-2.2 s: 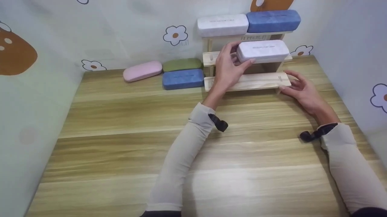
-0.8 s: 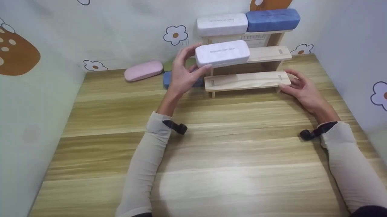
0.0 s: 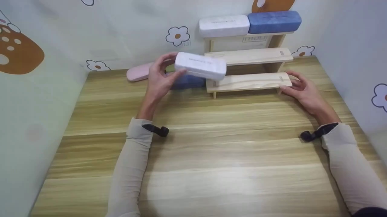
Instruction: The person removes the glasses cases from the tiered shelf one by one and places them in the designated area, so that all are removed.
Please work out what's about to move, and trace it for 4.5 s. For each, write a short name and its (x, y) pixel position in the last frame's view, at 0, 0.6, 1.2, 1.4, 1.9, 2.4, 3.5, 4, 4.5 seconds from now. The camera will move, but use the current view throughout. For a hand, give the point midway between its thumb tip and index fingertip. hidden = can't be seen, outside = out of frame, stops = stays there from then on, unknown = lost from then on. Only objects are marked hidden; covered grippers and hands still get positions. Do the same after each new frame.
white glasses case: (201, 66) (189, 88) (194, 88) (193, 90) (196, 96) (191, 85) (157, 70) (145, 79) (142, 84)
left hand: (179, 64) (181, 73) (188, 81) (190, 80) (184, 83) (174, 81) (138, 69) (126, 78) (123, 81)

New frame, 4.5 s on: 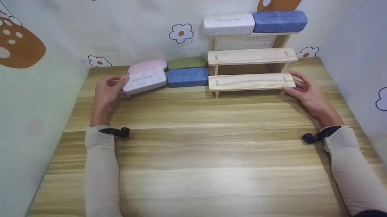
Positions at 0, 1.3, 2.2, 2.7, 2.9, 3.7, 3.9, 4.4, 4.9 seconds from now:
left hand: (125, 78) (134, 76) (176, 52) (189, 46) (193, 40) (205, 29) (207, 28) (209, 31) (208, 34)

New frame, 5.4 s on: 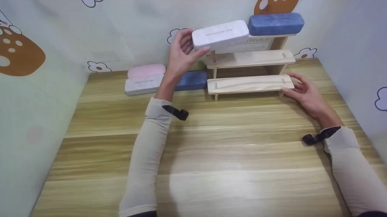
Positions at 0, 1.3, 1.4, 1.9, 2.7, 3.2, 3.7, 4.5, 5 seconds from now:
white glasses case: (221, 36) (191, 65) (188, 67) (182, 75) (183, 89) (186, 92) stops
left hand: (198, 41) (171, 69) (168, 71) (163, 78) (165, 89) (170, 94) (169, 99) (169, 98) (180, 87)

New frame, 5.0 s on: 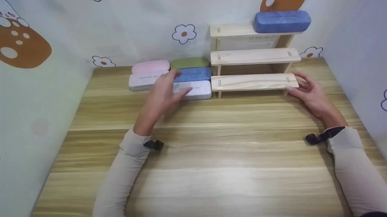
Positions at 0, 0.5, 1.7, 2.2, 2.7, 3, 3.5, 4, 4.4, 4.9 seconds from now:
blue glasses case: (282, 22) (282, 22) (282, 22) (282, 22) (282, 22) (283, 22) (284, 21) (285, 22) (283, 24) (275, 26)
left hand: (184, 83) (207, 63) (240, 33) (252, 27) (259, 26) (261, 27) (266, 25) (265, 26) (262, 27) (254, 26)

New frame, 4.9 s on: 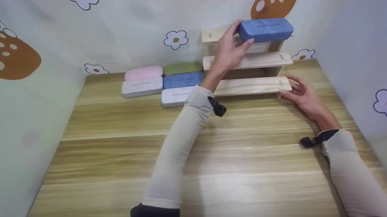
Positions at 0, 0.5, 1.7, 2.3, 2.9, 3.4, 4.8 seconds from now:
blue glasses case: (266, 30) (251, 34) (198, 62) (169, 68) (154, 81) (146, 87) (137, 101)
left hand: (245, 31) (227, 35) (174, 64) (147, 75) (132, 87) (126, 93) (116, 106)

